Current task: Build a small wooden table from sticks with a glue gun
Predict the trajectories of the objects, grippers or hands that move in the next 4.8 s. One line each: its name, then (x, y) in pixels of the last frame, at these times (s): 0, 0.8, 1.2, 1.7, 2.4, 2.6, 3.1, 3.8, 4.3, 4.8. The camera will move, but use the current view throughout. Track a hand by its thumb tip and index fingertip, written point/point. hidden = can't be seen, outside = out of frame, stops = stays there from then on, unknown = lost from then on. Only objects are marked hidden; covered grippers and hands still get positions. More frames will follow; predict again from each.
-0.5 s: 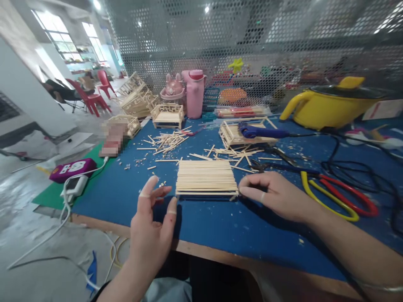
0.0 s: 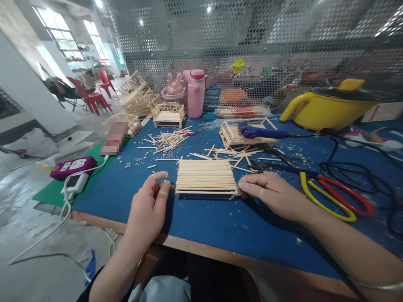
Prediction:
small wooden stick table: (206, 178) (206, 178) (206, 178) (206, 178) (206, 178) (206, 178) (206, 178) (225, 183) (212, 185) (209, 182)
left hand: (170, 184)/(167, 174) (176, 187)/(167, 173) (175, 186)/(167, 172) (190, 190)/(187, 166) (215, 201)/(221, 179) (213, 199)/(220, 179) (223, 207)/(236, 181) (201, 190)/(196, 184) (187, 198)/(175, 185) (184, 184)/(176, 176)
right hand: (238, 183)/(245, 199) (241, 189)/(247, 201) (240, 189)/(247, 200) (245, 190)/(244, 198) (233, 200)/(240, 202) (237, 204)/(242, 202) (265, 217)/(255, 208) (252, 197)/(262, 213) (249, 192)/(260, 214) (226, 158)/(229, 164)

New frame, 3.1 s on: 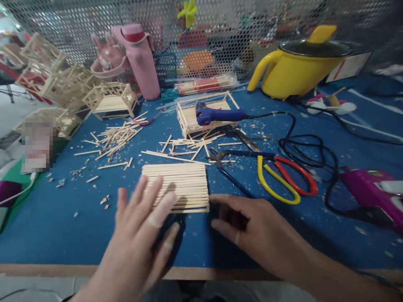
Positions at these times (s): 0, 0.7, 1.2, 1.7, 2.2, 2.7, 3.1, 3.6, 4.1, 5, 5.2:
small wooden stick table: (176, 188) (171, 186) (154, 194) (146, 193) (154, 186) stops
long wooden stick: hidden hidden hidden hidden (185, 125) (298, 57) (366, 247) (183, 262) (170, 251) (222, 262) (204, 201)
left hand: (164, 222)/(173, 193) (139, 206)/(139, 195) (121, 220)/(115, 201) (108, 211)/(111, 192) (124, 212)/(124, 184) (109, 215)/(102, 193) (112, 222)/(111, 204) (113, 256)/(126, 243) (111, 247)/(123, 232) (58, 230)/(87, 223) (83, 233)/(92, 226)
right hand: (212, 220)/(207, 207) (200, 200)/(210, 216) (189, 202)/(203, 223) (180, 152)/(185, 157) (196, 136)/(203, 153) (253, 124)/(233, 134) (280, 219)/(262, 222) (142, 262)/(144, 244) (219, 279)/(220, 245) outside/(239, 286) (236, 272)/(231, 234)

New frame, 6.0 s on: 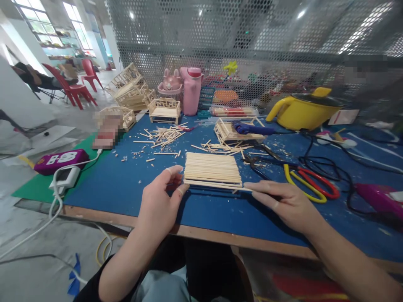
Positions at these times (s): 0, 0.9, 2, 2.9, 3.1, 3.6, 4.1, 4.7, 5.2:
small wooden stick table: (212, 170) (212, 170) (212, 170) (217, 174) (215, 178) (237, 198) (219, 194) (221, 196) (229, 196)
long wooden stick: (224, 187) (224, 184) (224, 183) (235, 168) (231, 157) (206, 205) (225, 142) (236, 172) (240, 176)
left hand: (185, 183)/(182, 168) (186, 182)/(185, 179) (184, 184)/(180, 177) (189, 168)/(189, 163) (230, 254)/(217, 209) (196, 178)/(190, 165) (201, 177)/(190, 168) (197, 175)/(186, 166) (205, 168)/(205, 168)
right hand: (252, 194)/(242, 186) (249, 185)/(249, 189) (250, 189)/(247, 186) (239, 188)/(233, 192) (234, 173)/(233, 177) (238, 178)/(238, 180) (253, 144)/(255, 155) (259, 174)/(257, 186) (267, 175)/(260, 178)

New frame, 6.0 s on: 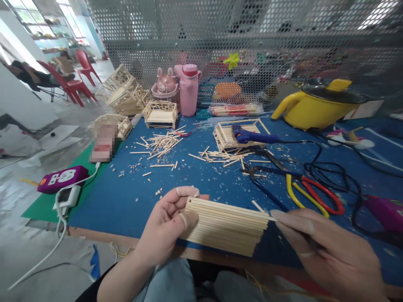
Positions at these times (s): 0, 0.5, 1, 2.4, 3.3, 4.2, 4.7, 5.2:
small wooden stick table: (224, 227) (223, 227) (224, 223) (222, 221) (214, 215) (217, 206) (225, 244) (225, 244)
long wooden stick: (236, 211) (232, 209) (232, 205) (225, 198) (222, 191) (221, 177) (231, 207) (218, 217)
left hand: (199, 210)/(197, 194) (196, 197)/(192, 195) (194, 192)/(189, 191) (190, 189)/(189, 188) (180, 187)/(188, 183) (183, 183)/(185, 175) (201, 196)/(199, 177) (239, 224)/(231, 237)
right hand: (280, 228)/(267, 218) (281, 225)/(264, 219) (277, 217)/(269, 219) (261, 202)/(256, 206) (250, 191)/(247, 194) (249, 180)/(246, 184) (260, 210)/(251, 213) (268, 234)/(249, 224)

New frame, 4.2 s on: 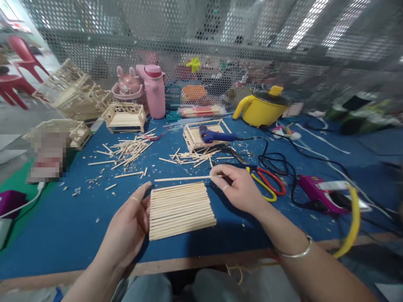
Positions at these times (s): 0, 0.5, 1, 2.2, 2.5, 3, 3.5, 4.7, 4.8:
small wooden stick table: (181, 211) (172, 259) stops
long wooden stick: (189, 178) (195, 208) (181, 222) (282, 248) (214, 146) (224, 165) (225, 172) hidden hidden
blue-handled cutting pliers: (224, 167) (224, 167) (224, 167) (313, 232) (269, 175) (233, 183) (236, 187) (234, 178) (234, 178)
left hand: (150, 190)/(154, 181) (164, 203)/(163, 182) (201, 225)/(196, 239) (265, 242)/(252, 261) (215, 152)/(209, 175) (222, 168)/(211, 190) (225, 181)/(218, 197) (181, 167)/(195, 151) (182, 169)/(196, 138)
right hand: (213, 178)/(211, 181) (219, 206)/(213, 210) (224, 229)/(210, 222) (303, 270)/(254, 183) (252, 189)/(243, 168) (233, 195)/(221, 184) (234, 199)/(227, 194) (228, 169)/(236, 166) (227, 169)/(224, 169)

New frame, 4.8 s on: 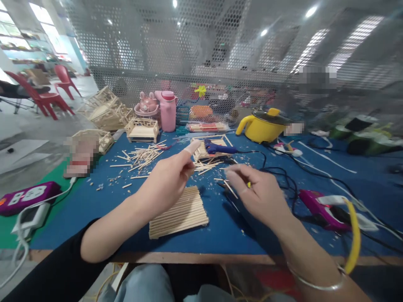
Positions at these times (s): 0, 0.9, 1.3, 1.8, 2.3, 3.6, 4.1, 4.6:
small wooden stick table: (178, 213) (178, 208) (187, 217) (189, 216) (189, 214) (192, 210) (187, 209) (189, 181)
long wooden stick: hidden (183, 171) (206, 180) (196, 193) (192, 193) (194, 193) (188, 196) (192, 160)
left hand: (189, 169)/(201, 146) (151, 237)/(147, 204) (153, 230)/(157, 196) (170, 180)/(174, 185) (172, 181)/(176, 188) (170, 188)/(169, 191) (166, 195)/(165, 196) (170, 157)/(171, 157)
right hand: (225, 172)/(224, 174) (197, 176)/(196, 185) (216, 190)/(211, 195) (217, 201)/(207, 197) (216, 199)/(209, 196) (217, 197)/(210, 190) (213, 196)/(211, 196) (216, 160)/(216, 158)

